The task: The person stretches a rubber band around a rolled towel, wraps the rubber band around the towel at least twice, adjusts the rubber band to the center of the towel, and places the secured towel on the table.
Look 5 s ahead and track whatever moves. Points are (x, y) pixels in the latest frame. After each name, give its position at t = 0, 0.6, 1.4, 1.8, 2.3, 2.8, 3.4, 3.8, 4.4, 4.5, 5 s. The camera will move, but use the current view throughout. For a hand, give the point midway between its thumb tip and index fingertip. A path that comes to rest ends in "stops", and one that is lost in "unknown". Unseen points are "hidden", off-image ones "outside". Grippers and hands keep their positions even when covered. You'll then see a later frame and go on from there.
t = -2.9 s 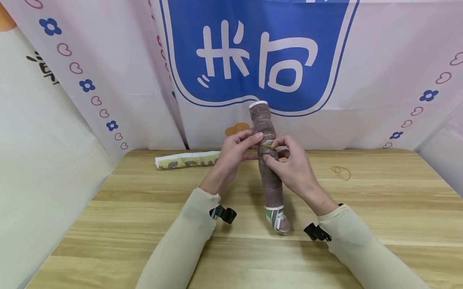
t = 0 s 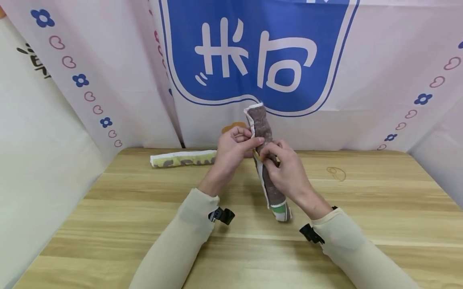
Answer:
tan rubber band: (258, 156) (268, 148) (261, 152) (258, 150) (266, 150) (259, 155) (268, 146) (261, 151) (266, 149) (267, 147) (262, 150)

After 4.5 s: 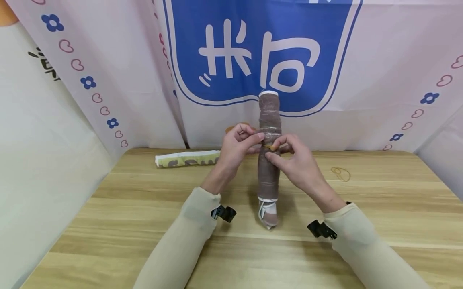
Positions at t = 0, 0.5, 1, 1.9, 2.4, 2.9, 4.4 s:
brown rolled towel: (268, 164) (260, 163) (264, 163) (264, 163) (268, 164) (267, 166) (271, 155)
tan rubber band: (270, 147) (265, 150) (264, 152) (262, 156) (268, 151) (264, 154) (269, 146)

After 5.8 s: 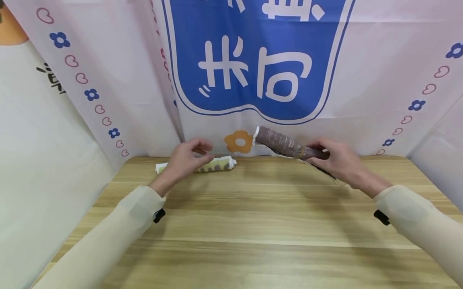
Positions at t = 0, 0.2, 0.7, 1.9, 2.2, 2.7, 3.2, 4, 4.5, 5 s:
brown rolled towel: (304, 153) (305, 154) (305, 154) (328, 158) (331, 160) (331, 159) (327, 158) stops
tan rubber band: (301, 152) (304, 152) (311, 154) (325, 157) stops
tan rubber band: (336, 178) (336, 178) (336, 178) (336, 178) (336, 178) (336, 178) (336, 178) (336, 178) (338, 179) (329, 169)
left hand: (207, 153) (204, 156) (199, 160) (209, 162) (208, 162) (209, 163) (208, 165) (210, 166) (214, 167) (218, 167)
right hand: (300, 154) (302, 155) (310, 155) (323, 157) (324, 159) (324, 160) (328, 157) (334, 175) (338, 176) (327, 167)

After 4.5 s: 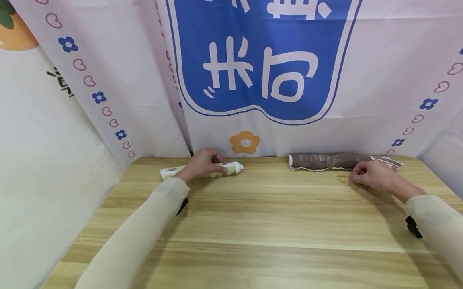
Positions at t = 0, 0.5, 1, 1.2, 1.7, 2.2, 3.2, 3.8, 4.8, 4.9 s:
yellow patterned rolled towel: (207, 170) (207, 172) (217, 167) (220, 168) (232, 168) (237, 165) (248, 174) (245, 172) (247, 166) (247, 165)
tan rubber band: (345, 181) (337, 170) (326, 163) (317, 161) (296, 157) (285, 156) (274, 158) (272, 157) (264, 161) (265, 158)
left hand: (219, 168) (223, 167) (230, 161) (234, 162) (246, 161) (251, 158) (265, 166) (258, 162) (251, 151) (250, 150)
right hand: (345, 177) (334, 168) (323, 156) (316, 153) (295, 146) (283, 149) (268, 156) (273, 160) (263, 169) (266, 165)

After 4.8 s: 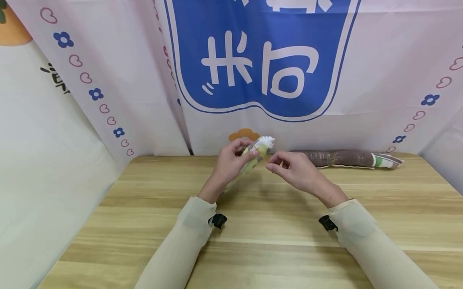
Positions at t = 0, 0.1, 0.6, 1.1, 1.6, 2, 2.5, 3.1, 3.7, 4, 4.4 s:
yellow patterned rolled towel: (247, 164) (246, 163) (244, 166) (239, 163) (244, 167) (242, 162) (242, 161) (246, 171) (246, 173) (249, 174) (242, 173)
left hand: (250, 149) (249, 147) (250, 150) (245, 144) (248, 148) (243, 143) (244, 140) (255, 151) (259, 159) (260, 160) (266, 162)
right hand: (262, 166) (265, 163) (276, 160) (263, 178) (248, 164) (257, 154) (258, 157) (263, 150) (262, 153) (261, 154) (260, 162)

